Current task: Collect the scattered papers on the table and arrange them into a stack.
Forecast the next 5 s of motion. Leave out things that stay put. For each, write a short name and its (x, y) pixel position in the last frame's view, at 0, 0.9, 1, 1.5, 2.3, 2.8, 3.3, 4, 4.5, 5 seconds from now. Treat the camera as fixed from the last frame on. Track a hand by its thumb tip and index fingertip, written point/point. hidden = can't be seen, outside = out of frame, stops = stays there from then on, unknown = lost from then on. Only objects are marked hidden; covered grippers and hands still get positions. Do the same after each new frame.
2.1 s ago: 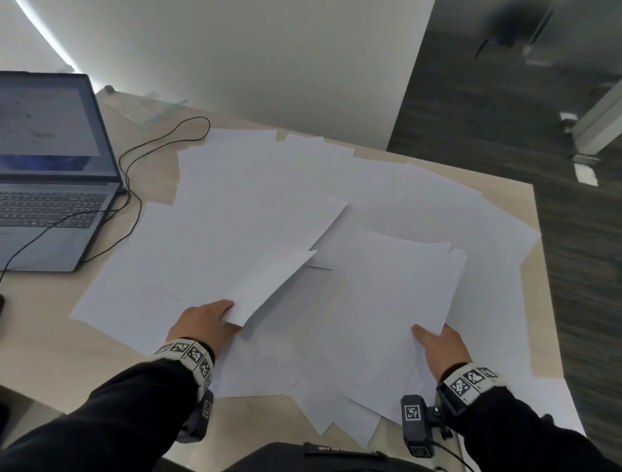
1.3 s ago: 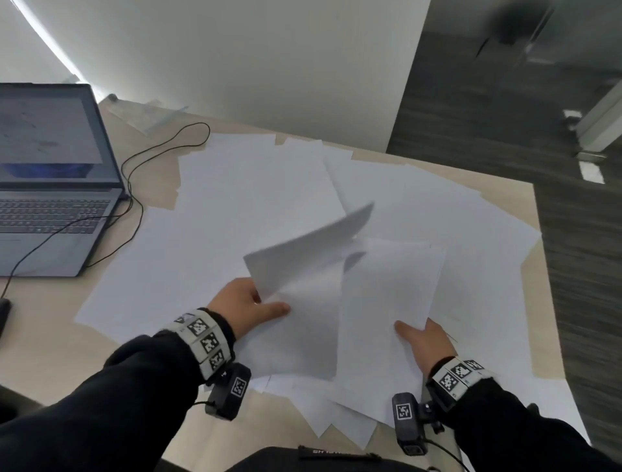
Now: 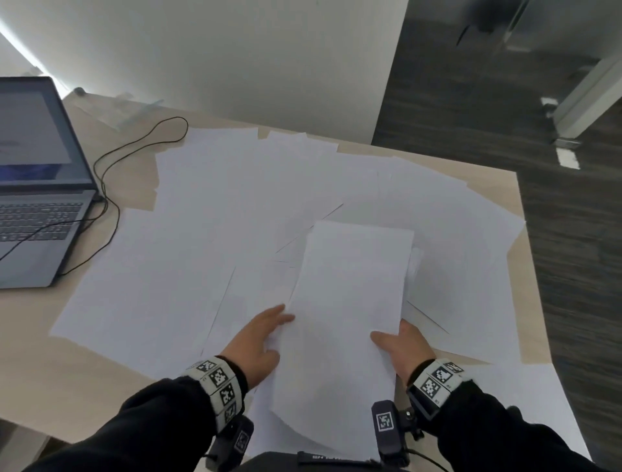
stack of white paper sheets: (342, 336) (347, 296) (347, 298) (343, 289) (293, 288) (280, 316) (277, 305) (284, 315) (346, 322) (376, 322)
white paper sheet: hidden hidden hidden hidden (177, 283) (142, 260) (92, 176) (279, 300) hidden hidden
left hand: (272, 353)/(298, 319) (293, 290)/(299, 276) (294, 287)/(302, 279) (274, 313)/(278, 297) (156, 327)/(148, 291) (116, 284)/(92, 292) (39, 149)/(46, 155) (230, 354)/(243, 347) (273, 260)/(277, 208) (267, 260)/(274, 224)
right hand: (373, 333)/(370, 323) (386, 301)/(386, 287) (386, 301)/(385, 286) (369, 306)/(376, 310) (302, 312)/(304, 310) (295, 330)/(300, 328) (299, 322)/(304, 316) (311, 297)/(311, 314) (374, 338)/(373, 332) (398, 344)/(400, 335)

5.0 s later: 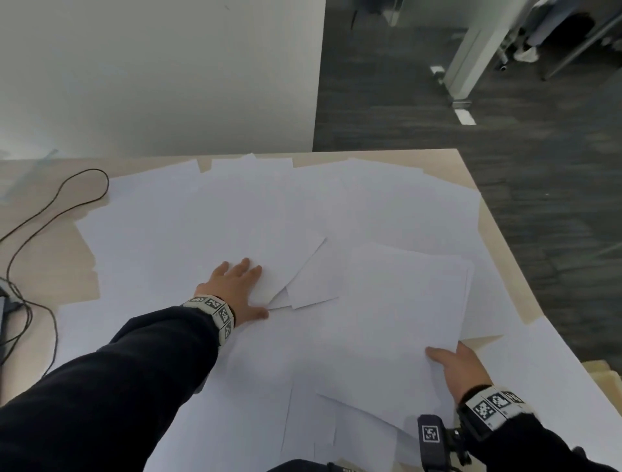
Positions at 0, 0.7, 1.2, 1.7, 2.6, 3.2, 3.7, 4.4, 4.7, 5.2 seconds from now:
stack of white paper sheets: (398, 336) (371, 350) (316, 400) (319, 382) (294, 387) (294, 381) (323, 343) (528, 393) (543, 415) (540, 403)
white paper sheets: (267, 263) (231, 266) (261, 345) (235, 363) hidden hidden hidden hidden hidden hidden
left hand: (268, 311)/(258, 266) (186, 294)/(195, 292) (232, 424)/(253, 382) (184, 408)/(201, 418) (188, 447)/(177, 385) (220, 419)/(201, 360) (258, 392)/(268, 348) (499, 395)/(485, 395) (515, 425)/(512, 439) (498, 400)/(497, 404)
right hand: (428, 352)/(426, 341) (409, 363)/(405, 351) (345, 371)/(341, 369) (321, 388)/(324, 380) (313, 391)/(316, 390) (326, 390)/(325, 386) (350, 395)/(346, 369) (603, 395)/(590, 369) (609, 408)/(591, 387) (589, 356)/(580, 352)

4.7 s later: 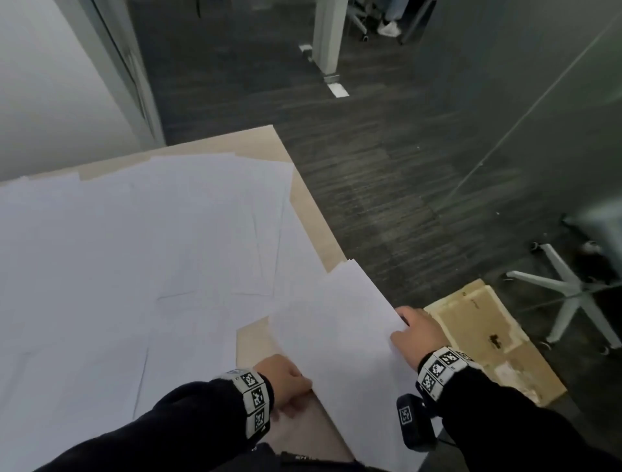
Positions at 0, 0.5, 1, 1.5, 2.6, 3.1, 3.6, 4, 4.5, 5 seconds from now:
stack of white paper sheets: (352, 360) (345, 350) (310, 337) stops
bundle of white paper sheets: (258, 238) (258, 238) (258, 238) (238, 230) (235, 229) (242, 224) (236, 229) (263, 202) (287, 216) (172, 223)
left hand: (310, 383)/(306, 398) (283, 367)/(287, 370) (179, 283)/(172, 246) (176, 285)/(175, 251) (178, 290)/(174, 250) (176, 291)/(174, 251) (175, 292)/(170, 249) (174, 302)/(156, 258) (143, 294)/(149, 291) (76, 288)/(73, 274)
right hand: (396, 335)/(388, 320) (377, 294)/(380, 291) (289, 238)/(300, 227) (257, 228)/(276, 218) (243, 211)/(268, 215) (254, 209)/(282, 196) (250, 237)/(250, 234) (285, 216)/(279, 216) (312, 241)/(308, 238) (222, 276)/(229, 277)

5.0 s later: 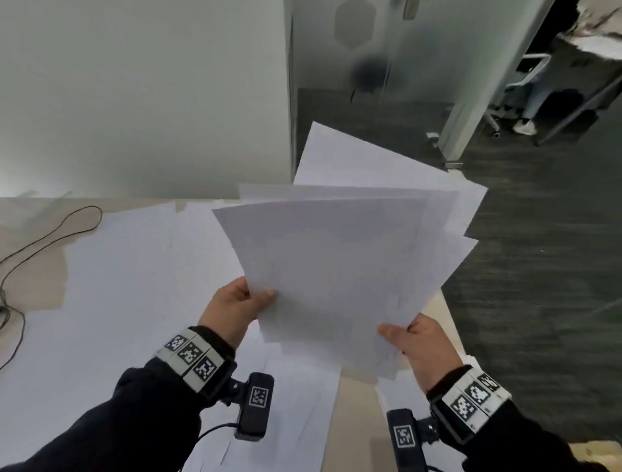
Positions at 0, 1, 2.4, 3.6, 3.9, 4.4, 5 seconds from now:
bundle of white paper sheets: (345, 268) (427, 386) (430, 418) stops
fanned bundle of white paper sheets: hidden hidden (291, 409) (256, 400) (257, 404) (270, 434) (297, 444)
left hand: (276, 295)/(279, 284) (368, 356)/(368, 360) (327, 390)/(333, 384) (219, 409)/(222, 351) (216, 426)/(234, 367) (192, 420)/(205, 371) (231, 349)/(212, 311)
right hand: (374, 324)/(375, 326) (487, 376)/(472, 363) (444, 397)/(439, 383) (305, 365)/(306, 364) (294, 385)/(297, 379) (327, 410)/(323, 400) (352, 418)/(345, 407)

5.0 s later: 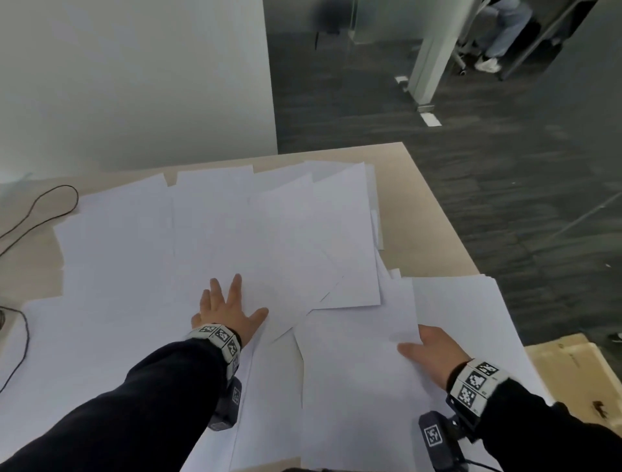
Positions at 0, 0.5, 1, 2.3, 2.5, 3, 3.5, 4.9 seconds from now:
fanned bundle of white paper sheets: (360, 375) (367, 309) (339, 278) (405, 271) (435, 282) (414, 333) (363, 379) (327, 375)
left hand: (264, 307)/(235, 275) (270, 307)/(249, 272) (291, 318)/(292, 273) (268, 318)/(259, 287) (287, 309)/(272, 298) (292, 319)/(296, 316) (215, 319)/(215, 319) (257, 347)/(259, 356)
right hand: (399, 345)/(392, 337) (412, 299)/(408, 295) (369, 265)/(370, 265) (444, 275)/(454, 282) (470, 291)/(475, 294) (454, 326)/(450, 327) (395, 355)/(400, 353) (378, 361)/(375, 347)

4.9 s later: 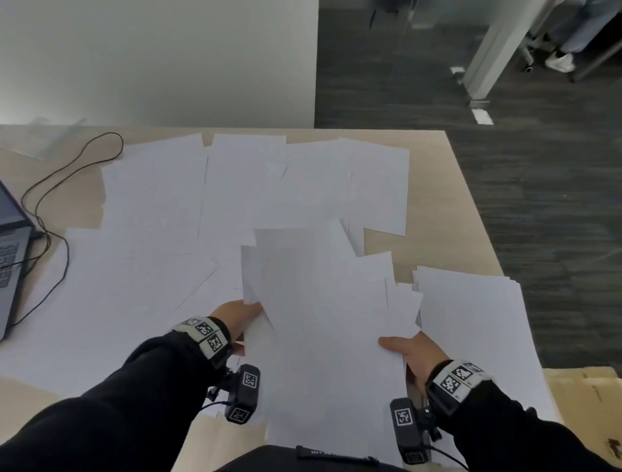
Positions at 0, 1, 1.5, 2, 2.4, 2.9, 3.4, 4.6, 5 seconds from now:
fanned bundle of white paper sheets: (326, 341) (309, 344) (324, 353) (320, 341) (314, 341) (324, 344) (329, 348) (340, 360) (353, 302)
left hand: (264, 305)/(265, 315) (268, 332)/(263, 323) (274, 343)/(277, 336) (269, 322)/(270, 322) (257, 323)/(260, 322) (262, 334)/(270, 330) (273, 339)/(275, 329) (303, 351)/(284, 314) (311, 305)/(301, 284)
right hand: (379, 340)/(378, 326) (400, 323)/(392, 332) (378, 323)/(372, 330) (392, 327)/(386, 339) (411, 319)/(409, 341) (434, 310)/(430, 330) (410, 318)/(406, 332) (375, 360)/(375, 351) (401, 308)/(398, 298)

